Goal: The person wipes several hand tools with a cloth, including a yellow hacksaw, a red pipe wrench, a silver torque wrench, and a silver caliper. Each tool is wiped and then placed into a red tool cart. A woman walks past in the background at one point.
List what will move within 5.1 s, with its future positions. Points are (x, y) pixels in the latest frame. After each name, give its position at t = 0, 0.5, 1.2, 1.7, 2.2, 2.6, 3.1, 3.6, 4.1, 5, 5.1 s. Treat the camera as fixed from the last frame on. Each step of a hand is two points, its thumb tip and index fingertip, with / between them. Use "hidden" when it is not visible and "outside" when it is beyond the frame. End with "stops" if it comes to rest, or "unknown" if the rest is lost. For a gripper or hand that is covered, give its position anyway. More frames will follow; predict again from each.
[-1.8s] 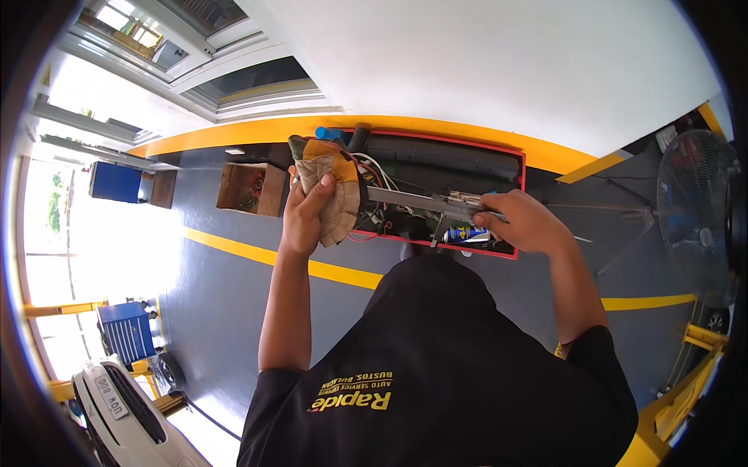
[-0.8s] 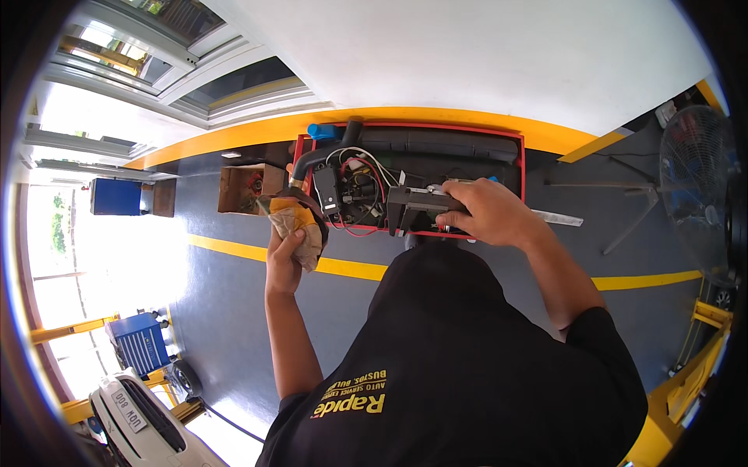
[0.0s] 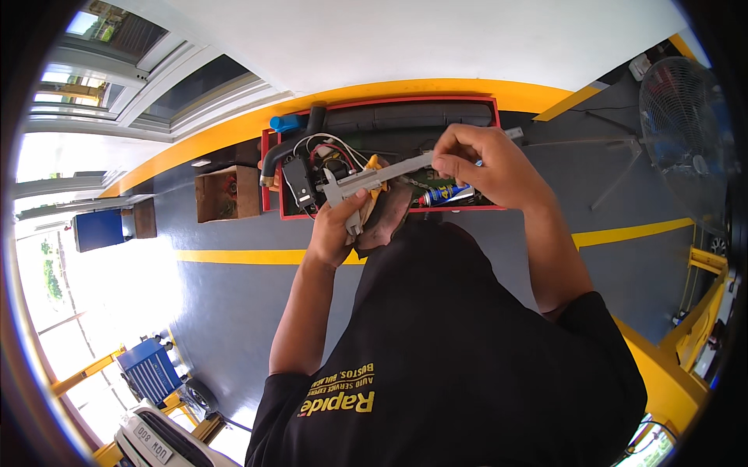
silver caliper: (415, 163) (409, 145) (459, 123) (476, 135) (479, 131) (470, 125) (441, 103) (477, 124) (518, 162) (511, 187) (509, 182)
dirty patchwork cloth: (381, 210) (377, 200) (396, 176) (532, 130) (509, 140) (474, 158) (457, 138) (467, 128) (587, 98) (565, 114) (563, 114)
left hand: (361, 188)/(376, 178) (358, 183)/(369, 171) (385, 208)/(356, 148) (384, 201)/(407, 184) (396, 196)/(423, 178) (402, 197)/(425, 193) (385, 187)/(416, 196) (412, 200)/(422, 184) (431, 258)/(433, 223) (424, 252)/(451, 214) (422, 248)/(450, 209)
right hand: (431, 173)/(435, 166) (420, 166)/(412, 178) (404, 189)/(382, 173) (584, 121)/(540, 77) (545, 122)/(510, 93) (514, 135)/(473, 106) (487, 128)/(457, 120) (498, 111)/(474, 104) (611, 93)/(599, 74) (583, 103)/(572, 97) (579, 100)/(569, 95)

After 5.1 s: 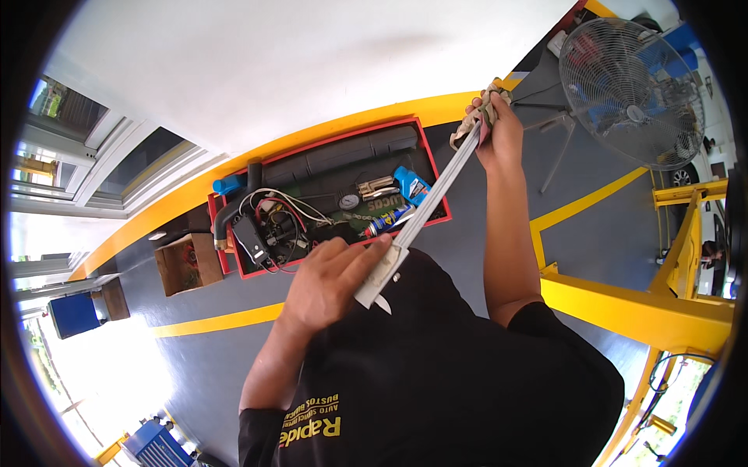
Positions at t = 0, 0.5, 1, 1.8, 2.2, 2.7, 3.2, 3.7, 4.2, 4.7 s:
silver caliper: (437, 193) (382, 177) (430, 187) (399, 231) (460, 197) (506, 186) (503, 177) (495, 173) (471, 163) (475, 172)
dirty patchwork cloth: (480, 113) (379, 178) (477, 126) (498, 233) (550, 231) (562, 263) (561, 245) (567, 233) (548, 214) (552, 226)
blue plastic bottle with label: (413, 187) (413, 187) (413, 187) (413, 187) (413, 187) (413, 187) (413, 187) (417, 187) (218, 191) (225, 187)
round pressure gauge: (348, 202) (348, 202) (348, 202) (348, 202) (349, 208) (350, 214) stops
left hand: (369, 275)/(383, 233) (331, 227)/(350, 191) (360, 243)/(386, 206) (319, 240)/(324, 247) (352, 194)/(352, 185) (351, 225)/(353, 205) (385, 194)/(373, 184) (420, 186)/(408, 163) (219, 203)/(209, 185) (217, 201)/(215, 182)
right hand: (493, 96)/(483, 94) (380, 160)/(372, 160) (487, 110)/(483, 107) (488, 210)/(484, 203) (547, 208)/(550, 195) (571, 239)/(568, 239) (569, 224)/(564, 225) (573, 210)/(569, 211) (554, 187)/(549, 187) (557, 201)/(552, 201)

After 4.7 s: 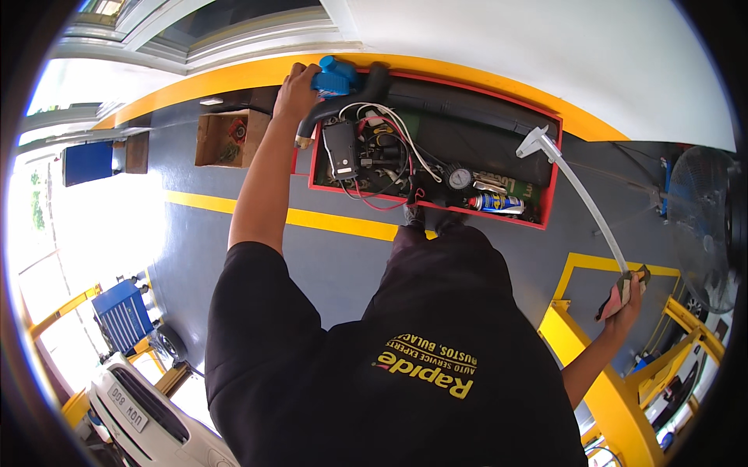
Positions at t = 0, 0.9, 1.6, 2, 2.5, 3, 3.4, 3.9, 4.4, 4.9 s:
silver caliper: (589, 204) (586, 198) (584, 210) (581, 224) (569, 229) (556, 230) (556, 225) (548, 228) (547, 228) (539, 182)
dirty patchwork cloth: (621, 293) (619, 284) (617, 292) (613, 306) (604, 309) (595, 294) (594, 290) (593, 293) (592, 291) (592, 235)
long flat black sleeve: (485, 144) (485, 144) (485, 144) (485, 144) (497, 146) (515, 147) (509, 145) (510, 144) (518, 145) (533, 129)
left hand: (312, 91)/(319, 69) (340, 97)/(327, 79) (458, 130)/(451, 122) (460, 160)/(472, 130) (453, 156)/(472, 126) (452, 140)/(464, 122) (438, 152)/(463, 134) (436, 146)/(456, 123) (442, 152)/(463, 127) (455, 111)/(457, 98)
right hand: (636, 277)/(631, 273) (634, 268)/(630, 264) (633, 276)/(629, 272) (628, 293)/(624, 290) (618, 296)/(614, 292) (607, 279)/(601, 277) (606, 273)/(601, 271) (604, 276)/(599, 274) (603, 274)/(598, 272) (599, 219)/(593, 218)

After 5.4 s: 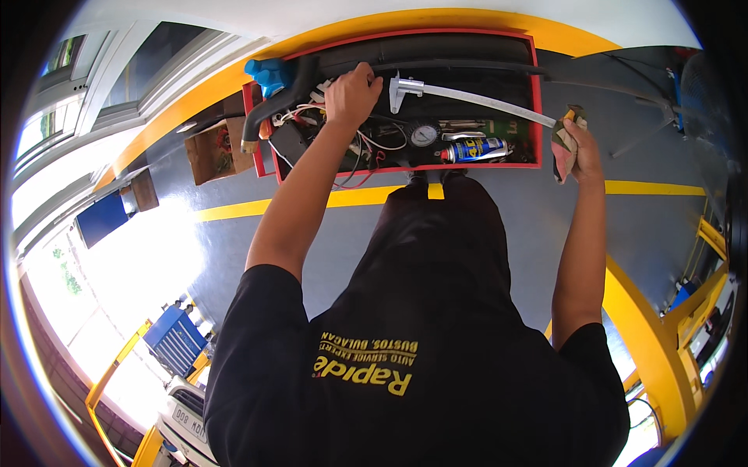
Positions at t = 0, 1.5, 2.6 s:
dirty patchwork cloth: (566, 142) (516, 118) (467, 97)
long flat black sleeve: (456, 68) (444, 89) (425, 87)
left hand: (376, 83)/(367, 77) (379, 109)/(377, 97) (379, 119)/(371, 109)
right hand: (568, 120)/(562, 122) (519, 117)/(520, 109) (465, 108)/(477, 94)

